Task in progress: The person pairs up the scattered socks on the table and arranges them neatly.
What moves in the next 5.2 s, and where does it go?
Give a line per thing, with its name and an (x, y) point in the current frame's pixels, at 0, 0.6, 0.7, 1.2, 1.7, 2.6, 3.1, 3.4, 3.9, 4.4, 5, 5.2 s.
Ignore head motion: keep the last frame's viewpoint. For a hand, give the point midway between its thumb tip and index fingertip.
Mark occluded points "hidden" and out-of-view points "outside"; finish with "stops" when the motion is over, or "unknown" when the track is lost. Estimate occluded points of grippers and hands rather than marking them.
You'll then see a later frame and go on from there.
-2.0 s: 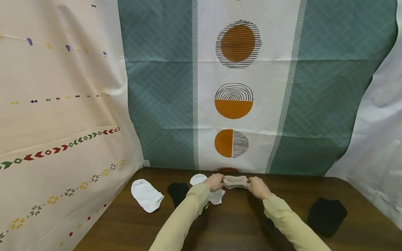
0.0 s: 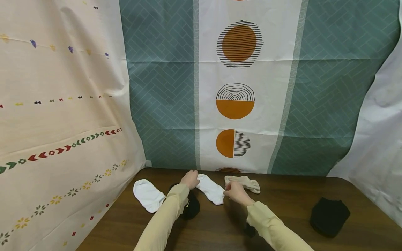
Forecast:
white ankle sock: (210, 188) (210, 188) (210, 188) (210, 186) (211, 187) (214, 192) (215, 193) (219, 193) (223, 195) (229, 196) (236, 198) (238, 198)
left hand: (195, 179) (192, 178) (193, 179) (195, 180) (193, 182) (194, 183) (194, 183) (195, 183) (200, 185) (204, 187) (209, 190) (211, 190)
right hand: (223, 192) (224, 195) (224, 194) (223, 194) (223, 196) (227, 196) (229, 196) (232, 197) (238, 196) (244, 195) (251, 197) (252, 197)

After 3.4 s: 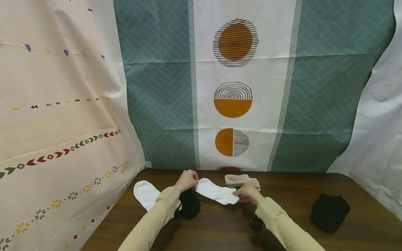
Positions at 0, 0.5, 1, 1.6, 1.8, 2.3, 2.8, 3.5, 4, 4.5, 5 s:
white ankle sock: (217, 192) (221, 193) (227, 194) (234, 196) (235, 196) (240, 197) (245, 199) (247, 201) (247, 203) stops
left hand: (195, 183) (200, 185) (204, 187) (209, 189) (211, 190) (215, 192) (219, 195) (222, 197) (221, 198) (221, 200) (221, 202)
right hand: (232, 195) (238, 194) (243, 194) (250, 195) (252, 195) (258, 195) (262, 197) (265, 200) (264, 201) stops

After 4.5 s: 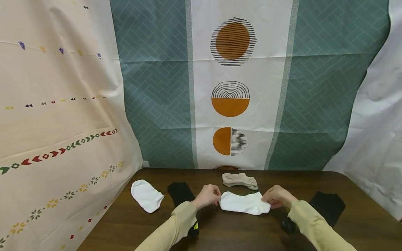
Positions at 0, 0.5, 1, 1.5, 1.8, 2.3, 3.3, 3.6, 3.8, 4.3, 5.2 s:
left hand: (219, 199) (218, 201) (218, 201) (217, 198) (213, 194) (204, 187) (178, 179) (171, 178) (167, 178) (155, 179) (141, 181)
right hand: (262, 201) (261, 203) (261, 202) (261, 200) (260, 198) (258, 195) (235, 190) (227, 190) (223, 191) (211, 194) (183, 197)

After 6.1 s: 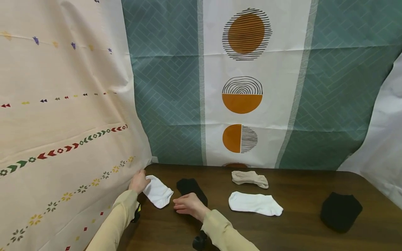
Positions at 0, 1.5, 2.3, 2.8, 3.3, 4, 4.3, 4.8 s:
white ankle sock: (158, 192) (160, 191) (161, 194) (162, 193) (167, 192) (174, 192) (176, 193) (183, 191)
left hand: (145, 177) (143, 182) (141, 183) (141, 181) (146, 179) (149, 177) (152, 177) (156, 176)
right hand: (173, 202) (164, 204) (165, 205) (166, 203) (170, 200) (181, 197) (184, 194) (191, 190)

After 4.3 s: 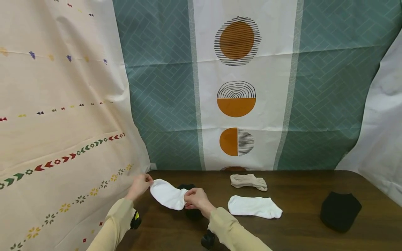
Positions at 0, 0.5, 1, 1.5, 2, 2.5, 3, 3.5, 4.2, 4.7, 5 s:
white ankle sock: (168, 195) (174, 193) (177, 193) (182, 192) (187, 191) (194, 189) (200, 189) (208, 188) (216, 188) (222, 188) (227, 188)
left hand: (150, 183) (154, 182) (156, 183) (160, 184) (165, 184) (171, 184) (177, 184) (185, 184) (192, 184) (199, 185) (203, 185)
right hand: (182, 199) (189, 195) (193, 194) (199, 192) (205, 190) (213, 188) (221, 188) (228, 187) (236, 186) (243, 186) (247, 185)

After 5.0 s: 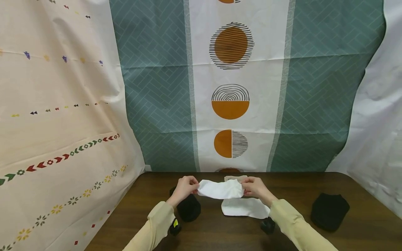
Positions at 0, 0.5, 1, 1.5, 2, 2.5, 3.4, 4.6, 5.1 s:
white ankle sock: (220, 189) (228, 190) (236, 194) (243, 198) (246, 202) (247, 205) (247, 206) (246, 206) (245, 204)
left hand: (197, 186) (203, 186) (211, 190) (218, 194) (221, 198) (222, 200) (225, 194) (232, 219) (231, 216)
right hand: (240, 186) (248, 187) (256, 190) (264, 195) (268, 199) (268, 202) (265, 195) (256, 211) (255, 210)

